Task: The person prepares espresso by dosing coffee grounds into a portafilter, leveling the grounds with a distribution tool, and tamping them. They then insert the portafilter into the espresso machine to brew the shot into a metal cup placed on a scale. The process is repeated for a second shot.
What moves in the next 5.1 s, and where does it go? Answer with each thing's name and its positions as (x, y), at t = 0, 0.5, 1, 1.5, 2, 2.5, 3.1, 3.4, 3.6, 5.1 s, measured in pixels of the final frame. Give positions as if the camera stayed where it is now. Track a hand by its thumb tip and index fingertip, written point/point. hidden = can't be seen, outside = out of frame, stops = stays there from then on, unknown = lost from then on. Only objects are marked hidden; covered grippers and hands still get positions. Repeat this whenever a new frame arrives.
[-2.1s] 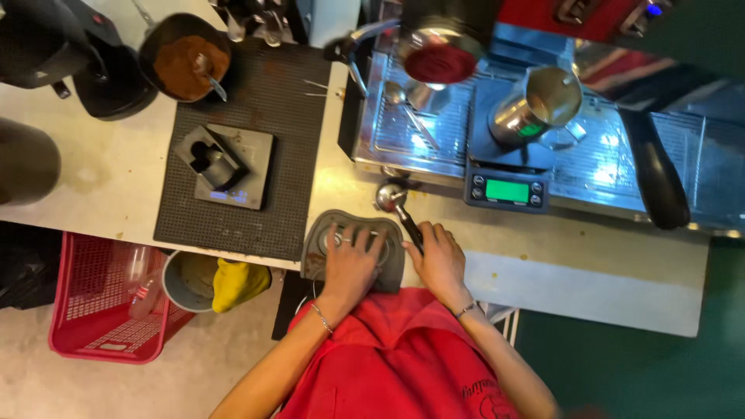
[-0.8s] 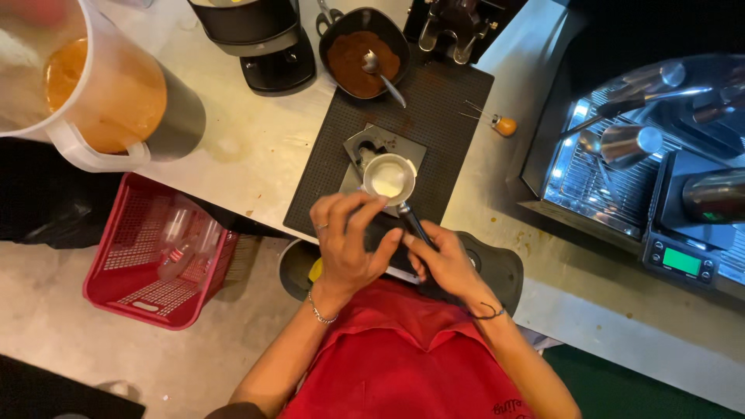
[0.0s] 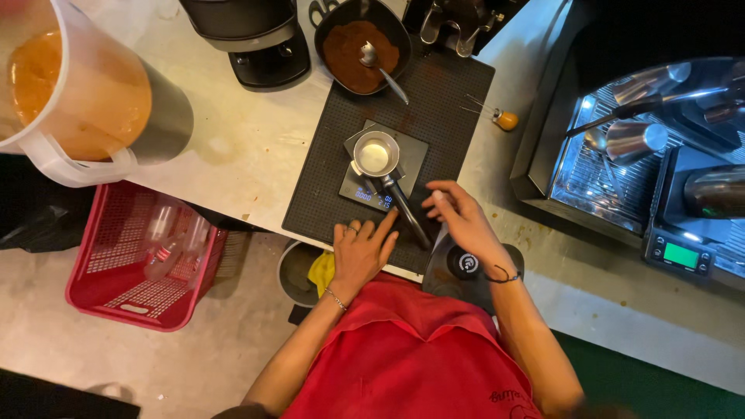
steel portafilter with black handle: (390, 183) (390, 183) (390, 183) (390, 183) (392, 180) (456, 95) (448, 56) (449, 55) (452, 52) (548, 116)
left hand: (396, 232)/(397, 212) (390, 236)/(381, 223) (395, 229)/(384, 221) (393, 235)/(380, 226) (391, 234)/(379, 225) (392, 235)/(380, 227) (390, 231)/(379, 230) (390, 231)/(380, 229) (391, 232)/(380, 229) (562, 311)/(560, 309)
right hand: (437, 194)/(428, 186) (468, 218)/(460, 214) (439, 403)/outside outside (388, 214)/(391, 217) (447, 124)/(440, 134) (432, 68)/(430, 81) (431, 69)/(432, 81) (447, 67)/(440, 85) (578, 315)/(578, 305)

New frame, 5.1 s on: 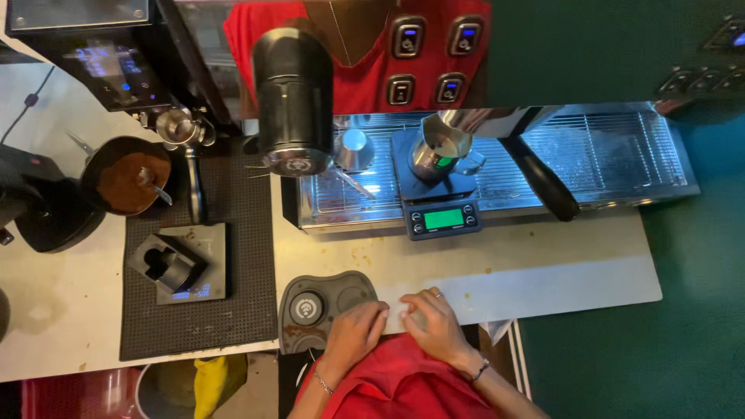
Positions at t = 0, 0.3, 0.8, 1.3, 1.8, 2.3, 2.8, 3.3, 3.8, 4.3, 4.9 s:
left hand: (385, 315)/(385, 313) (414, 314)/(402, 309) (415, 306)/(404, 307) stops
right hand: (403, 312)/(401, 302) (420, 315)/(423, 294) (426, 303)/(427, 293) (430, 301)/(432, 298) stops

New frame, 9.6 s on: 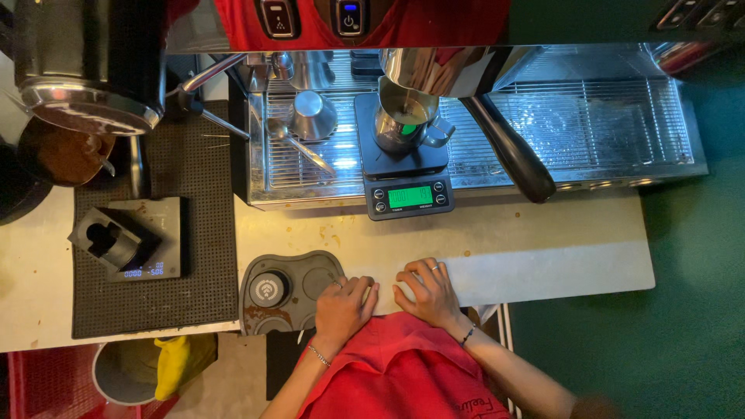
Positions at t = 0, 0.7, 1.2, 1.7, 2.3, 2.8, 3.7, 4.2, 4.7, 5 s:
left hand: (376, 284)/(366, 289) (376, 284)/(366, 289) (380, 291)/(372, 288) (381, 297)/(378, 295) (373, 299)/(379, 296) (376, 314)/(381, 294) (381, 308)/(381, 289) (380, 310)/(384, 286) (380, 312)/(384, 287) (377, 318)/(384, 292)
right hand: (396, 283)/(400, 279) (393, 287)/(399, 279) (382, 321)/(384, 279) (391, 317)/(382, 278) (378, 311)/(383, 278) (380, 306)/(380, 277) (373, 311)/(383, 277) (375, 312)/(385, 277) (376, 312)/(385, 277) (387, 313)/(382, 278)

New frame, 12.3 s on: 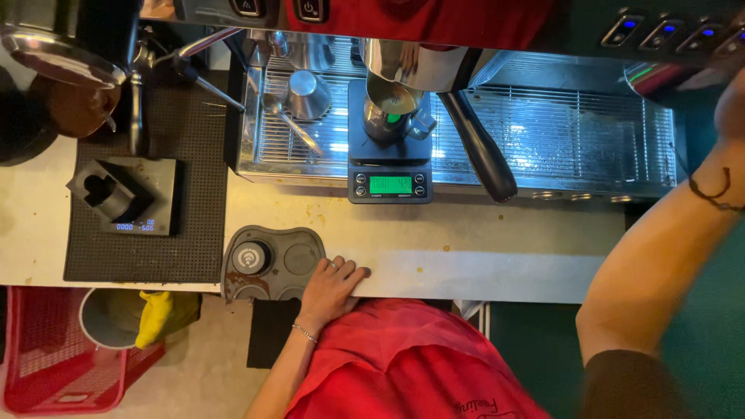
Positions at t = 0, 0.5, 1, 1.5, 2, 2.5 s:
black scale with green display: (390, 151) (390, 151) (390, 151) (383, 152) (466, 157) (468, 164)
small steel pitcher with handle: (391, 108) (391, 108) (391, 108) (387, 107) (489, 105) (503, 110)
left hand: (358, 294)/(362, 277) (357, 294)/(361, 275) (353, 268)/(350, 252) (352, 209)/(338, 165) (439, 222)/(423, 166) (395, 256)/(384, 209)

